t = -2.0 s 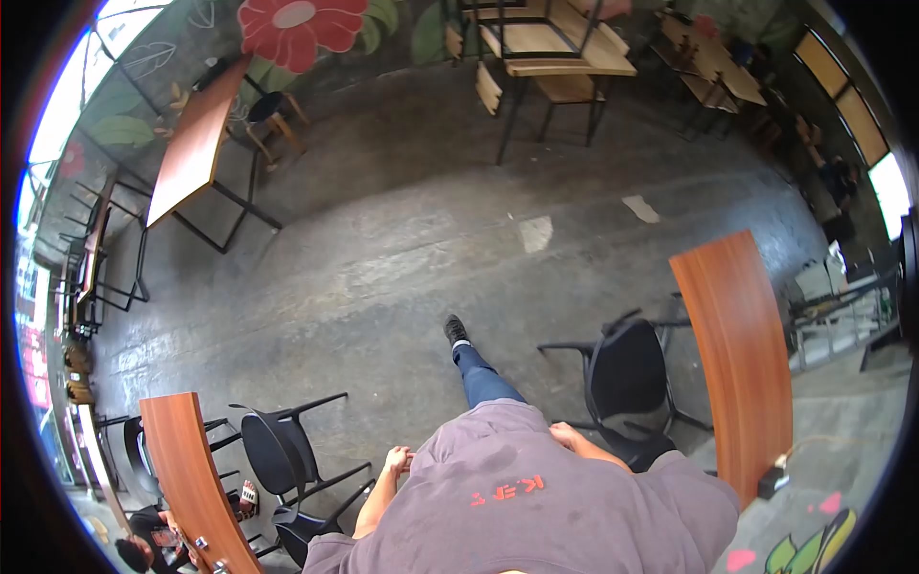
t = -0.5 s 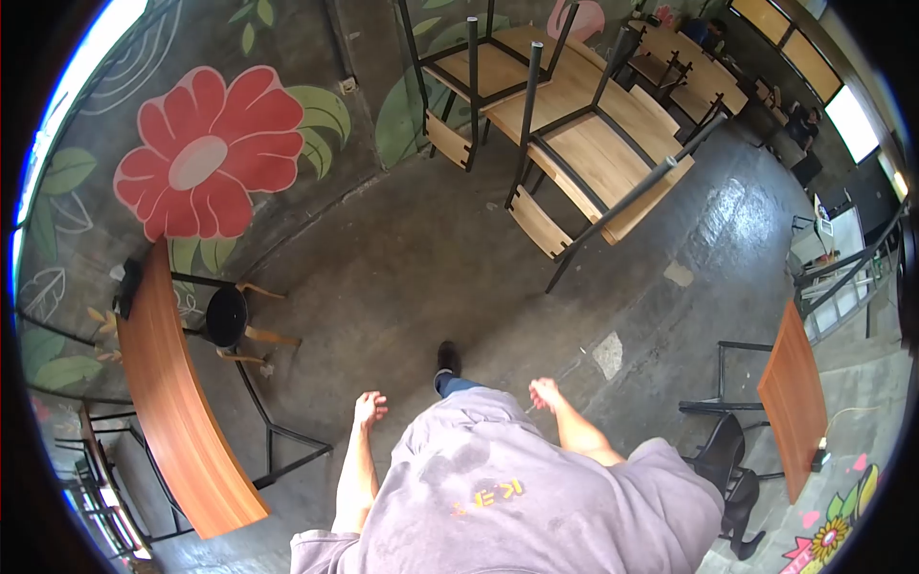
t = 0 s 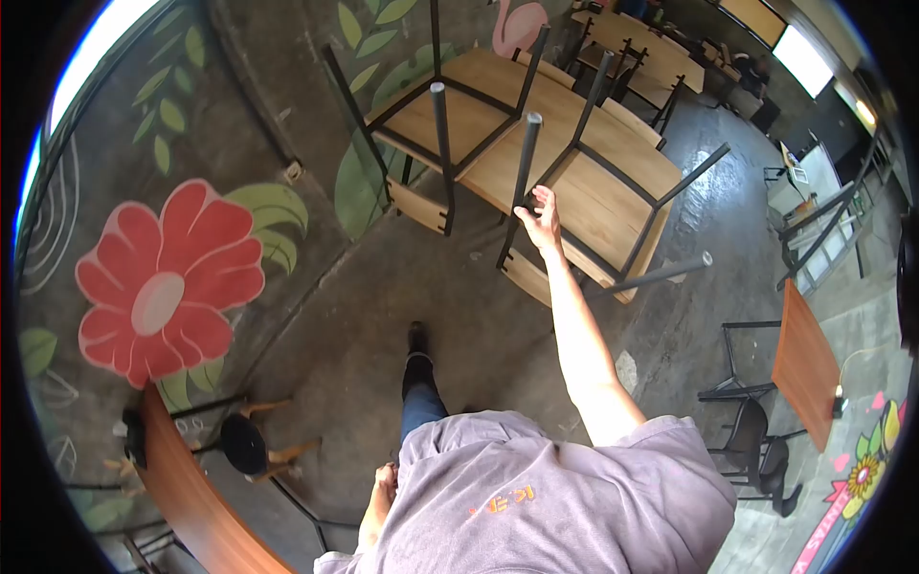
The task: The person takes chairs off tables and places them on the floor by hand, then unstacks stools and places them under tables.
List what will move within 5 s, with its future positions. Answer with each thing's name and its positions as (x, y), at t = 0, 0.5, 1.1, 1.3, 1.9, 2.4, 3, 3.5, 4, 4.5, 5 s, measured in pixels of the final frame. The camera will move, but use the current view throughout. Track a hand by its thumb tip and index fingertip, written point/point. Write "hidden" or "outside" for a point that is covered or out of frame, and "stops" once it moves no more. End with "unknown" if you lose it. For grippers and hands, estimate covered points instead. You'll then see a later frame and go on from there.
wooden chair with black metal frame: (597, 215) (594, 216) (577, 234) (580, 251) (553, 288) (552, 371) (514, 399) (508, 369) (491, 357) (483, 306) (483, 285)
left hand: (390, 460)/(392, 460) (344, 289)/(350, 294) (414, 277)/(412, 291) (421, 258)/(426, 274) (373, 242)/(389, 250) (387, 233)/(394, 247) (466, 367)/(440, 351) (514, 419)/(490, 393) (383, 271)/(386, 277) (385, 246)/(384, 255) (402, 223)/(400, 228)
right hand: (517, 207)/(538, 188) (512, 184)/(512, 187) (552, 214)/(548, 231) (547, 207)/(543, 225) (479, 237)/(485, 263) (562, 472)/(548, 478) (556, 491)/(553, 493) (540, 428)/(526, 409) (520, 363)/(509, 371) (527, 314)/(517, 317) (536, 306)/(527, 315)

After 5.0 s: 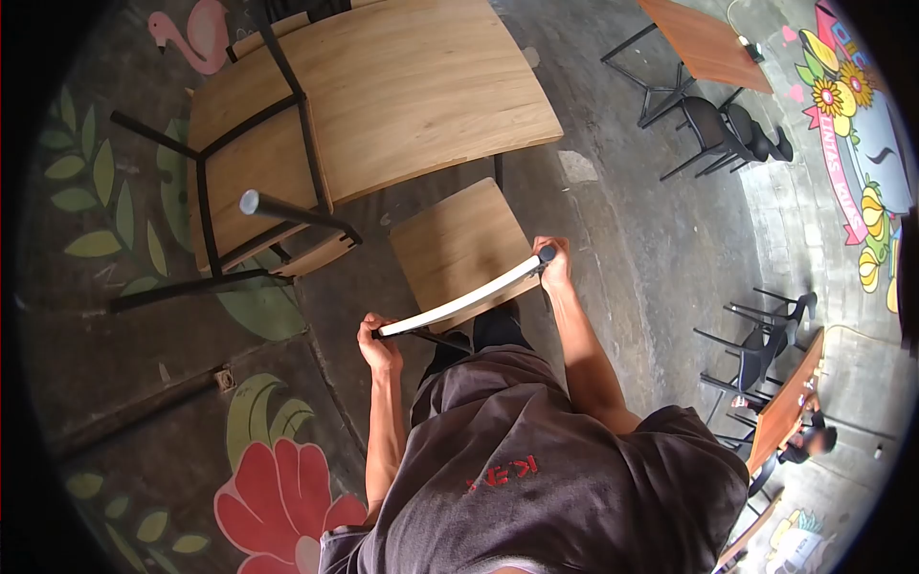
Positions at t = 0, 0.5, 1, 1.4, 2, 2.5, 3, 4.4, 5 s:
wooden chair with black metal frame: (462, 261) (463, 206) (468, 180) (467, 179) (467, 187) (468, 198) (455, 189) stops
wooden chair with black metal frame: (261, 187) (261, 187) (261, 187) (261, 187) (261, 187) (261, 187) (261, 187) (276, 230) (288, 258)
left hand: (372, 322)/(377, 328) (393, 227)/(398, 234) (398, 173)/(406, 176) (397, 157)/(402, 160) (398, 170)/(402, 172) (400, 188)/(397, 191) (333, 304)/(339, 305) (172, 352)/(196, 357) (185, 395)/(212, 399)
right hand: (542, 243)/(544, 257) (543, 182)/(543, 194) (538, 148)/(538, 158) (528, 138)/(529, 144) (534, 143)/(531, 146) (537, 153)/(531, 153) (524, 235)/(527, 241) (330, 277)/(343, 284) (349, 316)/(366, 324)

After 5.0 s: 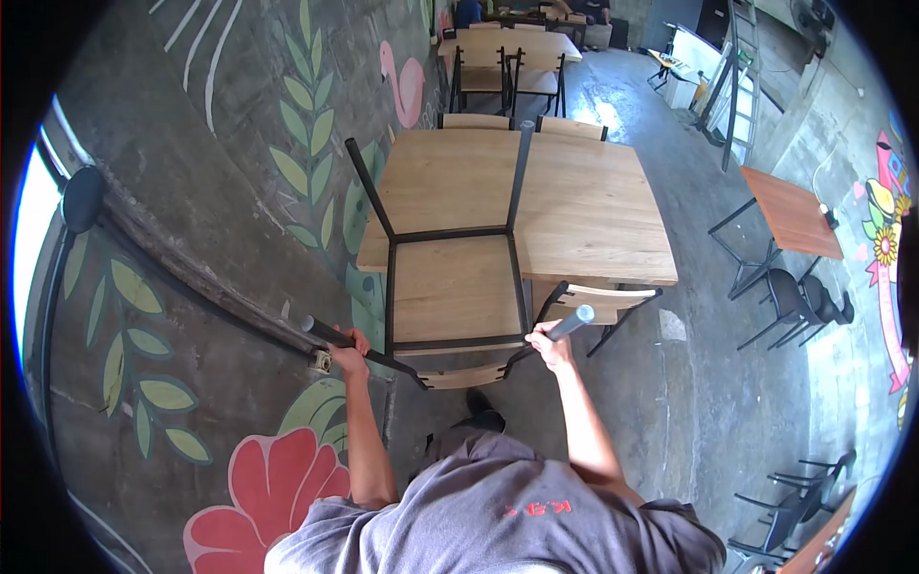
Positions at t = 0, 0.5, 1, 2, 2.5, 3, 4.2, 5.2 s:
wooden chair with black metal frame: (454, 294) (456, 330) (437, 384) (466, 430) (504, 446) (546, 454) (549, 450) (501, 404)
left hand: (329, 326)/(353, 346) (315, 370)/(345, 390) (303, 445)/(337, 443) (443, 530)/(459, 509) (334, 410)/(354, 421) (373, 423)/(391, 424) (514, 500)/(507, 488) (381, 429)/(403, 433)
right hand: (528, 335)/(540, 345) (545, 368)/(548, 376) (554, 449)/(555, 469) (428, 496)/(426, 498) (514, 520)/(513, 524) (561, 536)/(556, 541) (602, 500)/(602, 500) (541, 402)/(533, 417)

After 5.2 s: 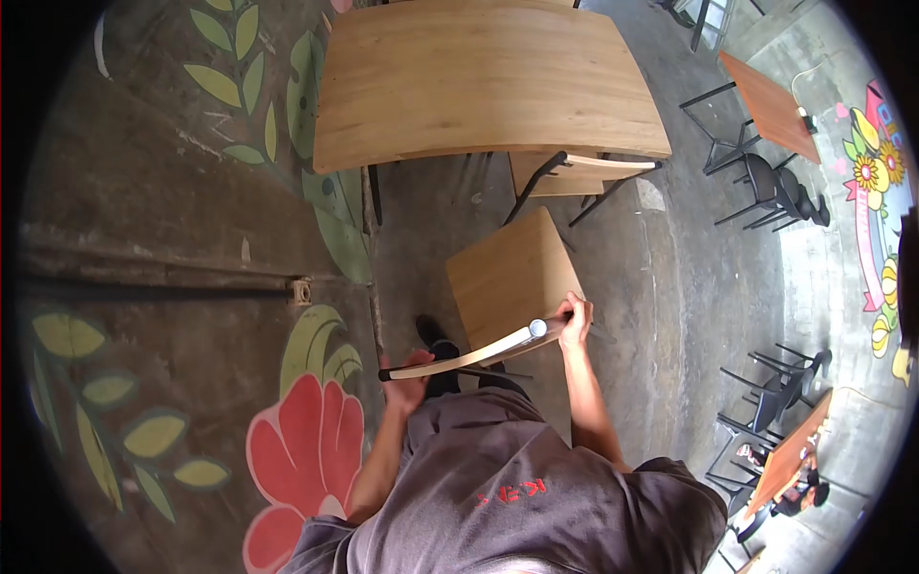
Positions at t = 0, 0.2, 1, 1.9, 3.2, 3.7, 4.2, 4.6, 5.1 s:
wooden chair with black metal frame: (510, 294) (495, 284) (450, 283) (435, 193) (449, 173) (447, 182) stops
left hand: (391, 356)/(417, 354) (379, 331)/(394, 336) (337, 309)/(347, 315) (348, 188)/(353, 191) (373, 154)/(374, 159) (378, 160)/(380, 164) (372, 171)/(377, 172) (367, 210)/(367, 218) (403, 274)/(397, 278)
right hand: (573, 293)/(565, 311) (577, 286)/(570, 291) (553, 294)/(538, 292) (520, 169)/(505, 175) (508, 158)/(501, 160) (509, 167)/(505, 169) (508, 168)/(502, 172) (493, 208)/(494, 210) (526, 375)/(519, 376)

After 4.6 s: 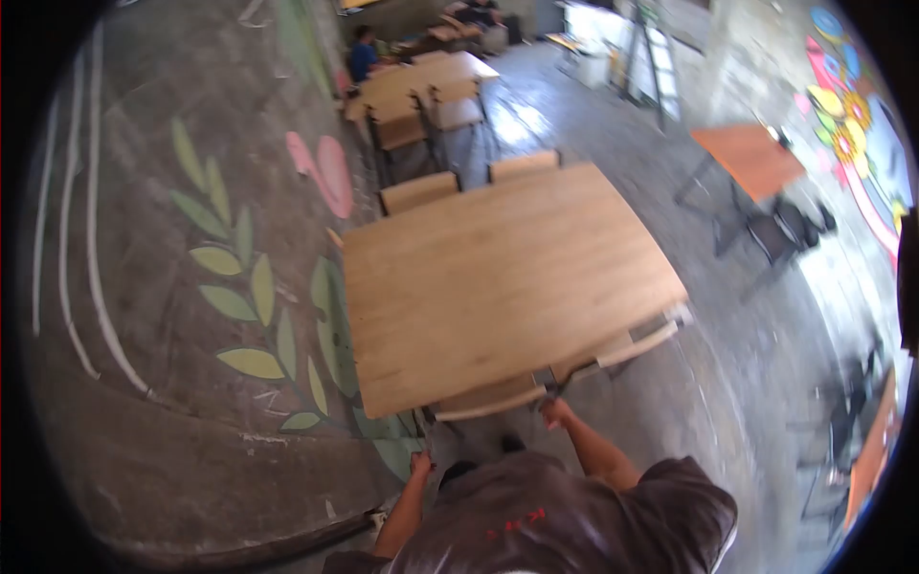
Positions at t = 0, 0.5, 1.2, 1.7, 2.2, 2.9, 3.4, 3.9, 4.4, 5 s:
left hand: (427, 447)/(427, 452) (471, 492)/(466, 494) (647, 477)/(642, 476) (702, 527)/(700, 524) (714, 559)/(713, 555) outside (692, 560)/(690, 558) (741, 500)/(738, 500) (790, 490)/(787, 489) (815, 509)/(815, 507)
right hand: (539, 416)/(540, 416) (597, 545)/(592, 547) outside outside outside outside outside outside unknown

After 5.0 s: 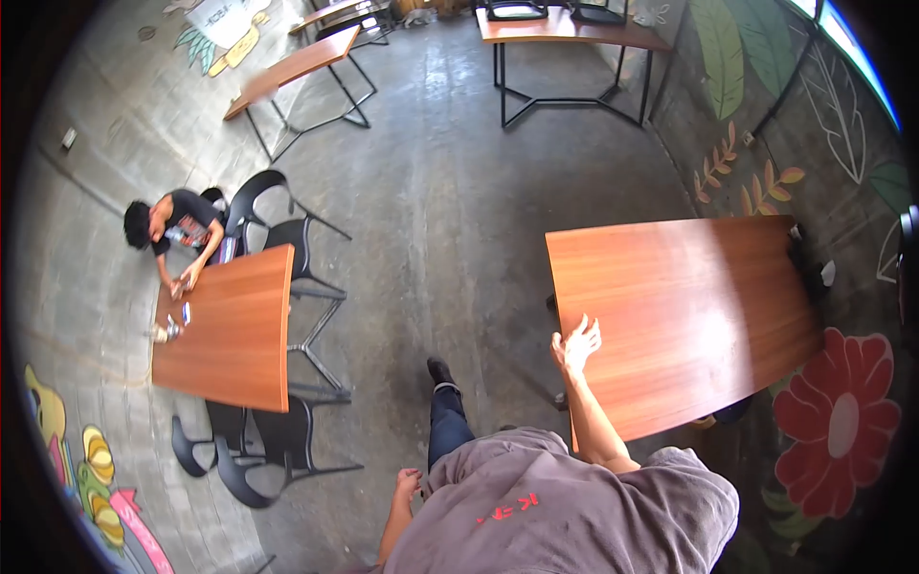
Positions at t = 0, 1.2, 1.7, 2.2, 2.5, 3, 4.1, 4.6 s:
left hand: (422, 471)/(416, 468) (383, 192)/(384, 192) (398, 97)/(398, 98) (399, 64)/(399, 66) (398, 55)/(398, 55) (403, 35)/(403, 36) outside outside
right hand: (560, 335)/(588, 316) (526, 134)/(530, 140) (464, 64)/(465, 68) (462, 50)/(461, 53) (450, 8)/(449, 10) outside outside outside

